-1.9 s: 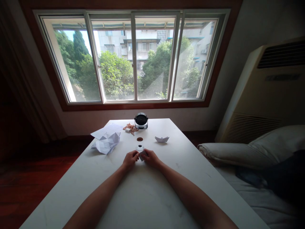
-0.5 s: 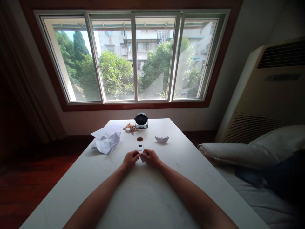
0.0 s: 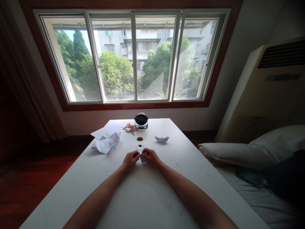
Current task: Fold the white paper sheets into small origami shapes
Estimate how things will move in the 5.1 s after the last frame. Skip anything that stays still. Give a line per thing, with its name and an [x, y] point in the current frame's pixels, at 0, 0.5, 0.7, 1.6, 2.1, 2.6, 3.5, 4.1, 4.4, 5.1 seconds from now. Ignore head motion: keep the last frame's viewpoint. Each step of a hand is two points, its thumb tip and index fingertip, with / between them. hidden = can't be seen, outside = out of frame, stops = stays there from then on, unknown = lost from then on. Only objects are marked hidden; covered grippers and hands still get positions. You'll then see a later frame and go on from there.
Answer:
small folded white paper boat: [143, 158] [142, 158] [142, 158] [140, 154] [139, 152] [139, 153] [139, 153] [141, 156] stops
left hand: [140, 155]/[141, 157] [140, 155]/[140, 157] [139, 155]/[138, 157] [136, 151]/[137, 154] [135, 150]/[136, 152] [139, 153]/[138, 154] [138, 152]/[137, 155] [141, 155]/[141, 157] [141, 157]/[141, 159] [140, 154]/[140, 156]

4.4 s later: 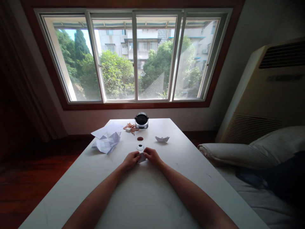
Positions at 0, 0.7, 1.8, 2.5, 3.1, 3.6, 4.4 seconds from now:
left hand: [141, 157]/[141, 159] [140, 154]/[140, 156] [137, 150]/[137, 151] [137, 151]/[138, 151] [139, 152]/[141, 154] [138, 152]/[140, 154] [134, 148]/[134, 150]
right hand: [144, 154]/[144, 155] [144, 153]/[144, 154] [143, 154]/[144, 155] [143, 153]/[143, 153] [142, 153]/[142, 154] [143, 154]/[143, 155] [143, 160]/[140, 158]

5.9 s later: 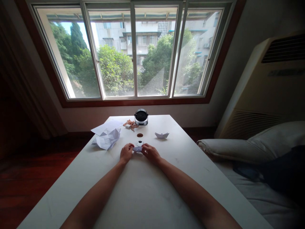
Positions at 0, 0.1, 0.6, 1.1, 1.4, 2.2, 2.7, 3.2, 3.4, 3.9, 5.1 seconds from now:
small folded white paper boat: [138, 149] [138, 149] [140, 148] [140, 150] [140, 150] [140, 152] [142, 144] [144, 145] [145, 145] [144, 147] [143, 147]
left hand: [132, 148]/[134, 148] [132, 148]/[134, 148] [136, 149]/[138, 148] [138, 151]/[138, 152] [140, 151]/[138, 154] [139, 152]/[138, 154] [142, 149]/[142, 152] [144, 152]/[143, 155] [144, 153]/[143, 156] [144, 153]/[143, 157] [138, 148]/[139, 151]
right hand: [143, 152]/[142, 151] [143, 151]/[143, 151] [145, 149]/[145, 150] [144, 151]/[141, 148] [142, 151]/[143, 153] [142, 150]/[141, 150] [145, 145]/[147, 149] [143, 147]/[143, 154] [143, 147]/[142, 155] [144, 144]/[144, 152] [148, 142]/[149, 149]

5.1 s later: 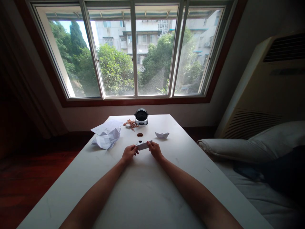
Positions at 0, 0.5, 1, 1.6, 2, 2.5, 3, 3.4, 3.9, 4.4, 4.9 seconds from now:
left hand: [138, 147]/[139, 151] [135, 144]/[135, 147] [133, 144]/[134, 146] [133, 145]/[134, 145] [132, 144]/[133, 144] [131, 144]/[133, 144] [131, 146]/[133, 144] [131, 148]/[134, 146] stops
right hand: [148, 142]/[149, 148] [148, 142]/[147, 146] [148, 145]/[146, 145] [146, 147]/[144, 145] [146, 146]/[145, 146] [146, 147]/[144, 144] [145, 150]/[143, 149] stops

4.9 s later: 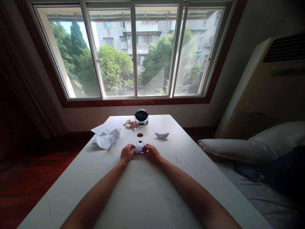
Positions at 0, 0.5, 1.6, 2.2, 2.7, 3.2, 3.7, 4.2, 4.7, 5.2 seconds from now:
left hand: [132, 149]/[136, 148] [132, 149]/[134, 150] [132, 149]/[134, 149] [136, 151]/[138, 150] stops

